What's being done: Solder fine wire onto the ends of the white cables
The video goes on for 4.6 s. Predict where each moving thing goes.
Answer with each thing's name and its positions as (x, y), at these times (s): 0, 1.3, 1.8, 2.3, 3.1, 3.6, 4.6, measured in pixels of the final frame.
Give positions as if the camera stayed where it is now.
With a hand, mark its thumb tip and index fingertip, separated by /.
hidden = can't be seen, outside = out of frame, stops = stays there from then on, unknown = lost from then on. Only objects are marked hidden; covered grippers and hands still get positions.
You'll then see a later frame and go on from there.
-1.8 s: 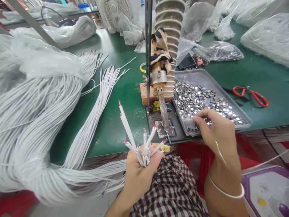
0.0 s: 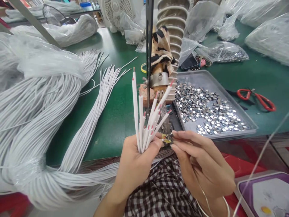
bunch of white cables with red tips: (144, 139) (144, 144) (161, 176) (159, 181) (145, 172) (146, 161) (145, 150)
thin solder wire: (207, 202) (211, 205) outside outside (245, 161) (224, 177) (210, 166)
small metal connector: hidden hidden hidden hidden (192, 119) (179, 151) (172, 145)
left hand: (159, 139)/(162, 148) (159, 144)/(159, 157) (173, 167)/(181, 181) (171, 172)/(174, 186) (164, 162)/(170, 169) (162, 154)/(166, 165) (161, 149)/(163, 160)
right hand: (177, 147)/(173, 145) (175, 148)/(176, 149) (186, 164)/(188, 169) (186, 175)/(176, 181) (196, 118)/(196, 122) (183, 142)/(179, 147) (186, 152)/(186, 142)

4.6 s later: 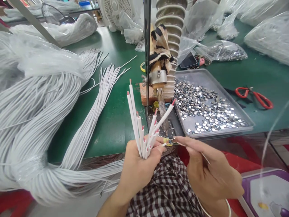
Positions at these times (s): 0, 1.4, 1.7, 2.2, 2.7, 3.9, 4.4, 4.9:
bunch of white cables with red tips: (144, 146) (140, 135) (141, 141) (146, 156) (154, 173) (145, 167) (144, 159) (147, 158)
thin solder wire: (207, 160) (200, 193) (207, 191) (233, 175) (253, 185) (241, 177) (223, 163) (225, 186)
small metal connector: (171, 142) (168, 134) (167, 137) hidden hidden hidden hidden hidden
small metal connector: hidden hidden hidden hidden hidden hidden (188, 127) (174, 147)
left hand: (160, 145)/(162, 156) (157, 139)/(161, 146) (158, 142)/(161, 151) (163, 152)/(170, 157) (172, 168)/(169, 187) (165, 160)/(170, 165) (160, 151)/(164, 163) (160, 151)/(164, 162)
right hand: (185, 148)/(184, 138) (174, 145)/(173, 136) (174, 145)/(172, 143) (185, 144)/(184, 145) (176, 166)/(175, 174) (182, 135)/(181, 145) (187, 126)/(187, 130) (174, 142)/(173, 148)

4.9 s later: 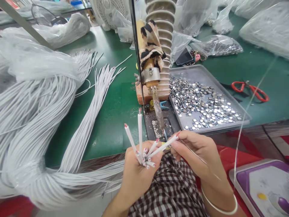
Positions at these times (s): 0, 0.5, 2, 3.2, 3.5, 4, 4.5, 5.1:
bunch of white cables with red tips: (144, 157) (142, 150) (139, 145) (143, 171) (143, 171) (142, 159) (147, 156) (148, 154)
thin solder wire: (221, 181) (215, 185) (212, 177) (220, 195) (224, 185) (229, 164) (219, 184) (218, 188)
small metal connector: (171, 145) (167, 138) (166, 138) hidden hidden hidden hidden hidden
small metal connector: hidden hidden hidden hidden hidden (192, 120) (169, 142) (168, 141)
left hand: (157, 149)/(162, 161) (154, 144)/(158, 153) (156, 144)/(157, 153) (163, 162)/(165, 170) (164, 164)/(165, 172) (156, 150)/(161, 155) (160, 151)/(166, 158) (158, 151)/(162, 160)
right hand: (171, 140)/(170, 146) (177, 141)/(180, 144) (176, 136)/(175, 138) (172, 159)/(172, 168) (176, 149)/(176, 162) (191, 119)/(189, 121) (172, 139)/(170, 146) (185, 139)/(178, 136)

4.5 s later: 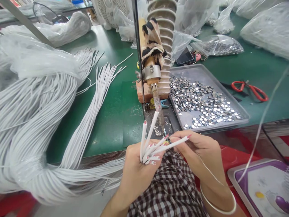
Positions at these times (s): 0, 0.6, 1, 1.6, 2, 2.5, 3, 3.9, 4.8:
bunch of white cables with red tips: (147, 153) (148, 151) (145, 145) (143, 139) (143, 139) (142, 140) (142, 141) (137, 131) (150, 152)
thin solder wire: (217, 179) (216, 182) (221, 166) (213, 169) (212, 170) (216, 185) (217, 182) (213, 176) (233, 182)
small metal connector: (169, 139) (168, 138) (168, 137) (165, 132) (166, 133) (167, 132) (167, 133) (163, 129) hidden
left hand: (160, 148)/(166, 154) (158, 148)/(162, 157) (156, 141)/(158, 153) (154, 136)/(154, 146) (155, 137)/(156, 146) (154, 136)/(154, 150) (155, 137)/(155, 151) (154, 134)/(157, 141) (166, 151)/(172, 163)
right hand: (172, 136)/(170, 143) (184, 136)/(178, 133) (187, 139)/(189, 131) (177, 136)/(172, 135) (176, 136)/(173, 136) (172, 138)/(169, 136) (172, 138)/(170, 135) (170, 135)/(169, 136) (182, 147)/(182, 146)

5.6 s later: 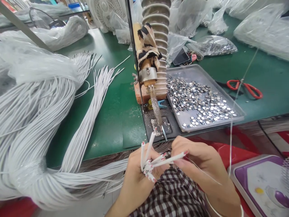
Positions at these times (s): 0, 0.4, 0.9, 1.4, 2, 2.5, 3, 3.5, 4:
bunch of white cables with red tips: (148, 166) (145, 163) (144, 161) (140, 156) (150, 151) (147, 145) (142, 141) (142, 138) (140, 139)
thin solder wire: (217, 182) (233, 144) (239, 146) (232, 164) (216, 179) (222, 172) (217, 149) (224, 186) (225, 190)
small metal connector: hidden hidden (185, 113) (183, 121) (175, 131) (167, 140) (164, 135) (164, 132) (164, 130)
left hand: (166, 158)/(165, 171) (169, 160)/(171, 162) (167, 159)/(167, 158) (157, 149)/(162, 155) (160, 149)/(161, 160) (157, 144)/(159, 154) (155, 141)/(157, 150) (156, 138)/(156, 148) (154, 137)/(156, 146)
right hand: (174, 155)/(174, 166) (184, 117)/(180, 123) (188, 110)/(187, 115) (187, 120)/(181, 121) (173, 140)/(164, 143) (208, 136)/(197, 142) (188, 129)/(181, 132) (172, 139)/(173, 140) (168, 140)/(167, 137)

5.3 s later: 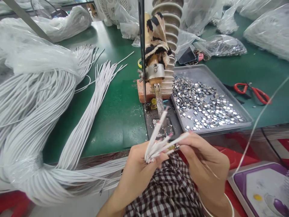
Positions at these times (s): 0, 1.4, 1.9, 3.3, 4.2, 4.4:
bunch of white cables with red tips: (153, 152) (165, 175) (157, 164) (146, 165) (151, 155) (152, 155)
thin solder wire: (221, 180) (250, 184) (254, 197) (218, 150) (230, 170) (229, 168)
left hand: (164, 150)/(170, 158) (178, 165)/(182, 179) (168, 159)/(173, 168) (173, 165)/(164, 166) (162, 148)/(168, 159) (161, 150)/(168, 161)
right hand: (180, 143)/(178, 145) (213, 176)/(199, 180) (186, 173)/(177, 175) (177, 155)/(180, 174) (172, 140)/(171, 145) (174, 139)/(173, 146)

